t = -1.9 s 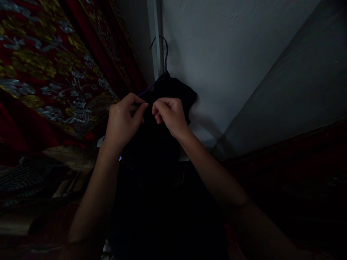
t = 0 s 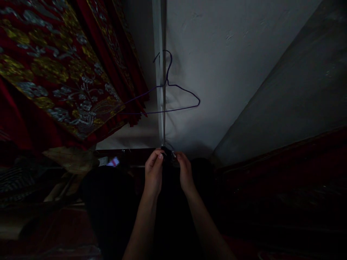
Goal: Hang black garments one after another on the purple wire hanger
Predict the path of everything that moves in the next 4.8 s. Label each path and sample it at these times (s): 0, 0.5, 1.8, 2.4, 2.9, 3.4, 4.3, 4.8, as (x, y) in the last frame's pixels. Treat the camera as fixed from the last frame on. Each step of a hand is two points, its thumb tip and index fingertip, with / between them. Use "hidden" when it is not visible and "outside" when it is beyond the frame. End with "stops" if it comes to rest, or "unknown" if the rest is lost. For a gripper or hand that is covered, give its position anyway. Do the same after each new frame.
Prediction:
black garment: (169, 191) (166, 198) (167, 176) (167, 175) (178, 168) (176, 164) (176, 154) (147, 172)
purple wire hanger: (164, 97) (164, 97) (164, 97) (164, 97) (173, 98) (165, 94) (186, 79) (144, 133)
left hand: (162, 153)/(165, 156) (162, 151)/(165, 151) (135, 139)/(129, 144) (134, 130)/(128, 133) (142, 107)/(146, 104) (127, 101)/(130, 102) (126, 94)/(128, 91) (149, 139)/(143, 137)
right hand: (177, 155)/(172, 158) (159, 168)/(155, 161) (191, 122)/(187, 122) (189, 123)/(187, 124) (213, 111)/(217, 96) (211, 88)/(206, 103) (223, 102)/(218, 113) (172, 151)/(167, 147)

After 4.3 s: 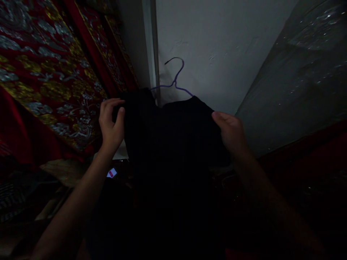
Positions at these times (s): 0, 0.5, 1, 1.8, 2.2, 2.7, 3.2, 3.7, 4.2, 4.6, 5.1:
black garment: (171, 162) (143, 181) (146, 171) (164, 164) (163, 162) (164, 164) (160, 161) (156, 166) (152, 165) (156, 200) (163, 202)
purple wire hanger: (173, 97) (139, 145) (129, 133) (155, 115) stops
left hand: (124, 108)/(126, 106) (144, 149)/(139, 148) (123, 121)/(112, 115) (162, 172)/(162, 170) (164, 175)/(153, 164) (166, 178)/(168, 178) (166, 164)/(167, 162) (154, 115)/(152, 117) (106, 155)/(113, 155) (140, 161)/(143, 161) (159, 166)/(164, 161)
right hand: (210, 114)/(207, 123) (167, 159)/(163, 156) (178, 121)/(178, 123) (215, 123)/(214, 123) (165, 171)/(168, 175) (168, 169)/(167, 177) (163, 112)/(162, 119) (160, 126)/(160, 135) (152, 168)/(154, 177) (158, 166)/(155, 164) (163, 169)/(156, 160)

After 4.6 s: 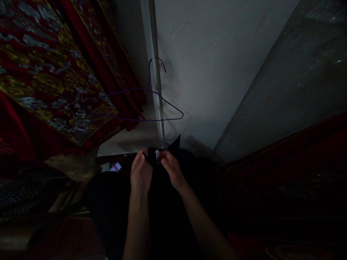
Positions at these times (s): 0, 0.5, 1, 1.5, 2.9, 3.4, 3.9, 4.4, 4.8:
black garment: (160, 191) (167, 193) (162, 173) (169, 176) (161, 158) (159, 151) (137, 187) (161, 162) (156, 155)
purple wire hanger: (147, 104) (147, 104) (147, 104) (147, 104) (154, 102) (123, 102) (131, 138) (175, 109) (156, 99)
left hand: (142, 154)/(145, 154) (162, 158)/(167, 154) (145, 158)/(143, 157) (133, 140)/(134, 143) (121, 101)/(120, 107) (128, 100)/(126, 104) (139, 107)/(164, 123) (127, 129)/(136, 133) (139, 145)/(133, 141)
right hand: (161, 158)/(158, 157) (166, 161)/(158, 152) (171, 122)/(171, 125) (183, 123)/(185, 126) unknown

